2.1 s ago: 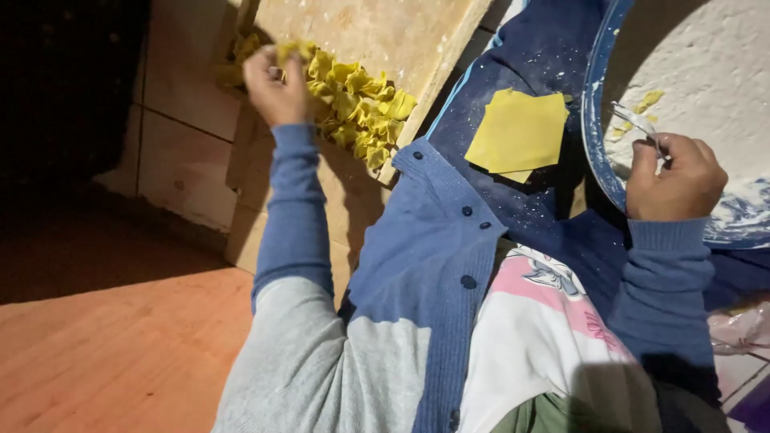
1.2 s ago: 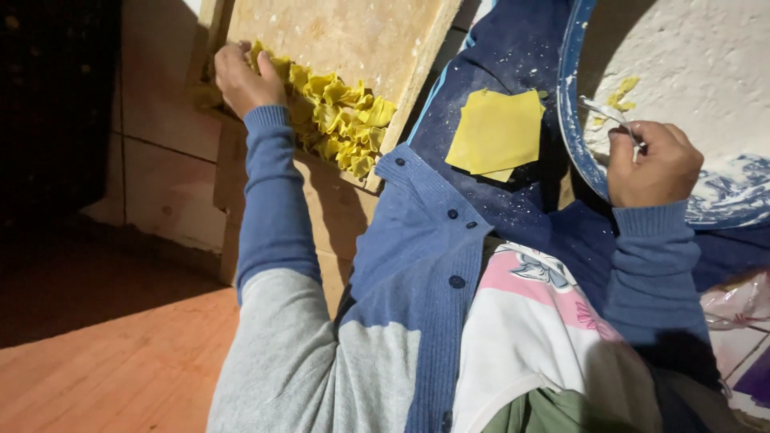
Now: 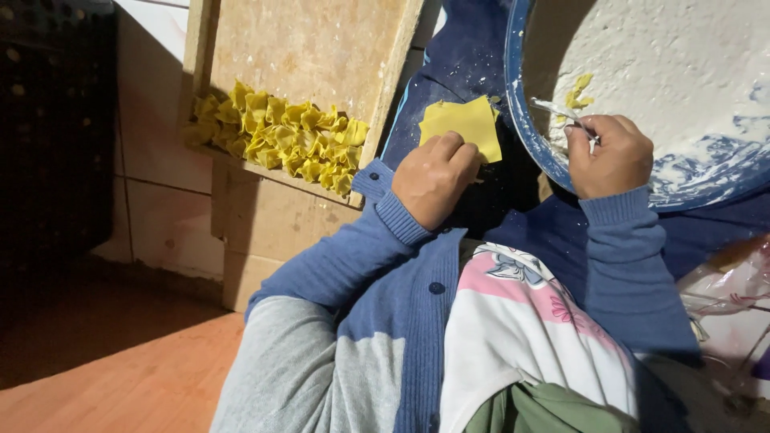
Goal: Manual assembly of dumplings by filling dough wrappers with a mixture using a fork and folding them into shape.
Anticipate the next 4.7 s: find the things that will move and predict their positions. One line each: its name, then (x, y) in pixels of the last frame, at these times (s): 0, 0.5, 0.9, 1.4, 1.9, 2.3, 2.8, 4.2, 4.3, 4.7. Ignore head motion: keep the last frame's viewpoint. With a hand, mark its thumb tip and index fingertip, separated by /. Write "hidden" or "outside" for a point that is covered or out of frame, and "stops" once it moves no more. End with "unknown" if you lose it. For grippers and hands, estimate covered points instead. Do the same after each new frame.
metal fork: (574, 118) (517, 136) (487, 133) (498, 133) (500, 142) (607, 125) (575, 138) (535, 140) (536, 144) (562, 151)
yellow dumpling wrapper: (462, 129) (461, 116) (461, 118) (454, 123) (373, 93) (420, 109) (442, 122) (498, 124) (494, 125) (502, 127)
left hand: (477, 156)/(468, 161) (462, 142)/(457, 134) (459, 148)/(454, 141) (425, 126)/(431, 128) (343, 93)/(358, 84) (413, 104)/(421, 82) (436, 103)/(452, 84) (473, 97)/(504, 89) (468, 96)/(502, 84) (475, 96)/(509, 108)
right hand: (574, 127)/(579, 125) (507, 145)/(504, 147) (470, 149)/(476, 155) (476, 152)/(483, 158) (488, 159)/(494, 164) (630, 153)/(614, 125) (597, 154)/(580, 138) (547, 151)/(548, 140) (548, 155)/(548, 146) (543, 153)/(558, 130)

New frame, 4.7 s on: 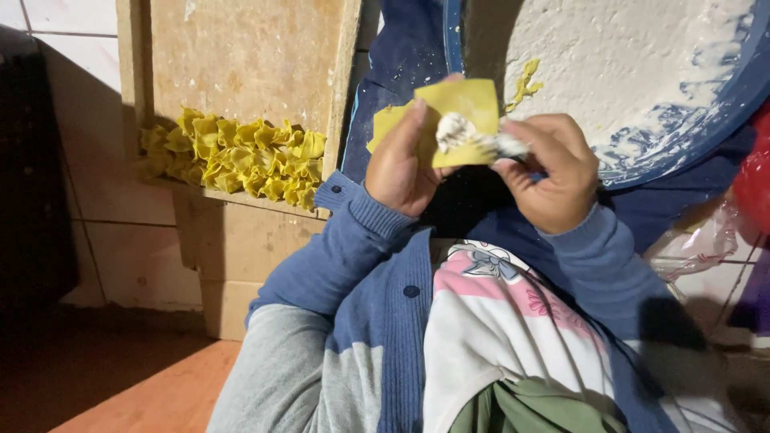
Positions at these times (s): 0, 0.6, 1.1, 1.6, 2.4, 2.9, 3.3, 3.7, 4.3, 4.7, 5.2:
metal fork: (511, 146) (513, 142) (502, 165) (532, 139) (507, 121) (486, 126) (532, 116) (529, 115) (549, 120) (556, 124) (534, 119)
yellow dumpling wrapper: (458, 121) (456, 156) (467, 154) (475, 149) (479, 138) (431, 154) (225, 111) (169, 103) (164, 117) (164, 117) hidden
yellow dumpling wrapper: (385, 125) (385, 125) (385, 125) (385, 125) (385, 125) (385, 125) (385, 125) (385, 125) (385, 125) (404, 141) (354, 129)
left hand: (420, 98)/(458, 105) (443, 121)/(477, 111) (469, 144)/(470, 128) (463, 147)/(469, 133) (469, 152)/(474, 124) (431, 160)/(432, 135) (231, 104)/(227, 109) (166, 104)/(166, 110) (353, 141)/(359, 152) (418, 170)/(416, 164) (328, 128)/(343, 105)
right hand: (494, 150)/(505, 124) (473, 142)/(485, 136) (466, 156)/(472, 144) (494, 134)/(498, 126) (483, 142)/(498, 132) (468, 149)/(470, 128) (509, 128)/(508, 117) (508, 127)/(506, 117) (555, 137)/(560, 121) (568, 129)/(565, 120) (548, 127)/(546, 127)

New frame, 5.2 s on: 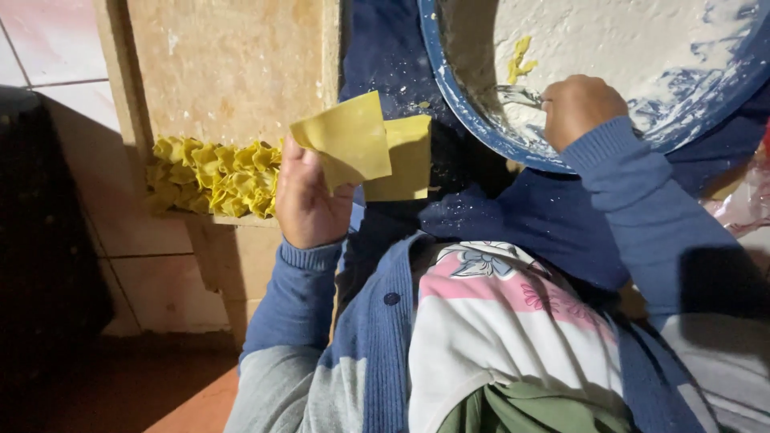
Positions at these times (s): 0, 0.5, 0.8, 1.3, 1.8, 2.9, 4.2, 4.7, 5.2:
metal fork: (535, 99) (511, 106) (494, 117) (503, 120) (491, 160) (485, 170) (457, 133) (532, 96) (530, 108)
yellow dumpling wrapper: (344, 142) (387, 127) (422, 110) (409, 96) (451, 141) (454, 160) (423, 152) (300, 128) (297, 138)
left hand: (317, 146)/(330, 120) (370, 128)/(362, 148) (396, 99)/(409, 92) (364, 81)/(391, 65) (424, 106)/(477, 121) (457, 154)/(460, 131) (416, 161)/(422, 136) (299, 129)/(295, 136) (331, 142)/(334, 147)
right hand: (551, 105)/(549, 105) (520, 111)/(516, 109) (514, 121)/(506, 107) (518, 127)/(515, 119) (472, 154)/(474, 135) (453, 150)/(453, 148) (439, 154)/(450, 126) (508, 117)/(512, 106) (516, 123)/(509, 110)

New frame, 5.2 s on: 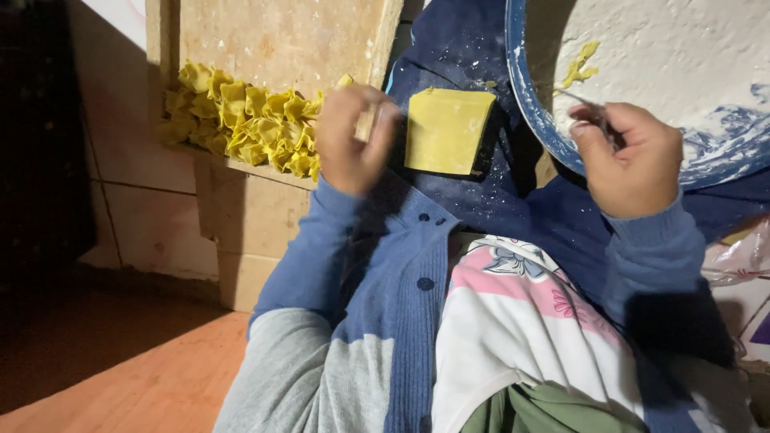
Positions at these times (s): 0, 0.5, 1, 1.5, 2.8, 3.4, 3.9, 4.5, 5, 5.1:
metal fork: (597, 112) (596, 102) (572, 78) (553, 108) (538, 145) (558, 157) (606, 129) (576, 119) (550, 113) (577, 102)
yellow dumpling wrapper: (448, 131) (455, 120) (446, 96) (458, 97) (507, 132) (517, 145) (532, 140) (546, 132) (447, 119) (390, 86)
left hand: (390, 103)/(390, 109) (464, 157)/(459, 152) (396, 73)/(421, 66) (418, 78)/(443, 52) (488, 92)/(518, 109) (509, 137)/(520, 117) (504, 145)/(514, 125) (532, 146)/(537, 117) (448, 127)/(448, 107) (387, 91)/(381, 89)
right hand: (579, 124)/(574, 110) (584, 121)/(585, 99) (597, 92)/(575, 76) (564, 110)/(560, 110) (518, 126)/(525, 123) (515, 147)/(523, 139) (569, 130)/(569, 103) (542, 132)/(559, 121) (523, 136)/(536, 105) (552, 123)/(560, 97)

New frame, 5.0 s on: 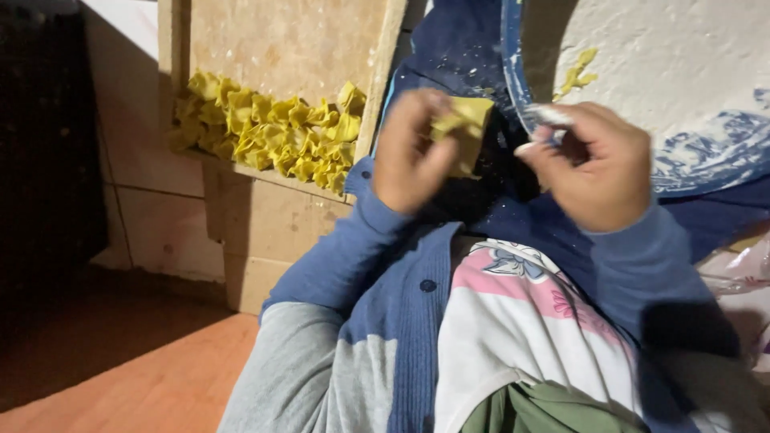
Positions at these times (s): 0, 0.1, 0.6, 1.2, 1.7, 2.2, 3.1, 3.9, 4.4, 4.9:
metal fork: (550, 117) (577, 105) (612, 103) (594, 77) (569, 91) (564, 96) (487, 116) (487, 127) (536, 122) (512, 161)
yellow dumpling wrapper: (448, 123) (393, 91) (336, 88) stops
yellow dumpling wrapper: (470, 130) (470, 130) (470, 130) (480, 124) (506, 120) (498, 102) (404, 115) (459, 113) (431, 101) (480, 153)
left hand: (449, 131)/(449, 111) (390, 96)/(384, 94) (340, 86)/(328, 90) (473, 162)/(464, 161) (434, 121)/(429, 129) (454, 129)/(455, 133) (379, 91)/(396, 75) (405, 90)/(454, 54) (375, 82)/(417, 59) (454, 111)/(498, 122)
right hand: (524, 140)/(536, 108) (552, 127)/(560, 101) (591, 124)/(594, 100) (614, 86)/(599, 77) (594, 110)/(582, 103) (577, 114)/(570, 99) (503, 137)/(503, 128) (504, 142)/(501, 133) (551, 139)/(552, 131) (486, 149)/(500, 140)

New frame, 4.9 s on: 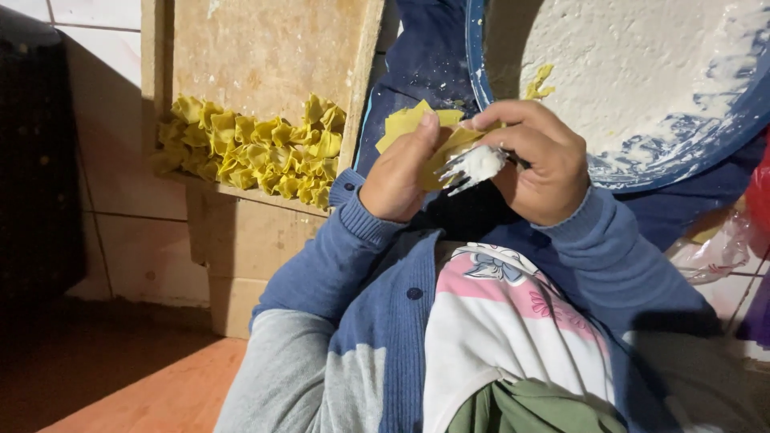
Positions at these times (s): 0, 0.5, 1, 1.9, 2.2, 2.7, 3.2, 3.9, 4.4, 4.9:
metal fork: (485, 162) (523, 142) (499, 172) (530, 109) (518, 132) (549, 105) (565, 100) (534, 74) (529, 110) (531, 102)
yellow dumpling wrapper: (452, 150) (460, 150) (478, 152) (511, 129) (506, 128) (342, 112) (294, 109) (311, 106) stops
yellow dumpling wrapper: (405, 125) (405, 125) (405, 125) (405, 125) (405, 125) (405, 125) (405, 125) (446, 126) (418, 126) (445, 95)
left hand: (429, 120)/(471, 130) (446, 136)/(474, 116) (478, 151)/(475, 129) (492, 141)/(496, 116) (493, 150)/(501, 132) (343, 113)/(337, 111) (298, 104)/(288, 107) (446, 156)/(439, 152) (368, 123)/(383, 108) (424, 96)/(435, 82)
right hand: (460, 152)/(473, 144) (489, 131)/(495, 134) (475, 149)/(478, 145) (501, 144)/(521, 121) (516, 126)/(511, 124) (522, 126)/(528, 108) (547, 120)/(549, 103) (557, 88)/(541, 75) (541, 111)/(537, 111) (544, 118)/(541, 100)

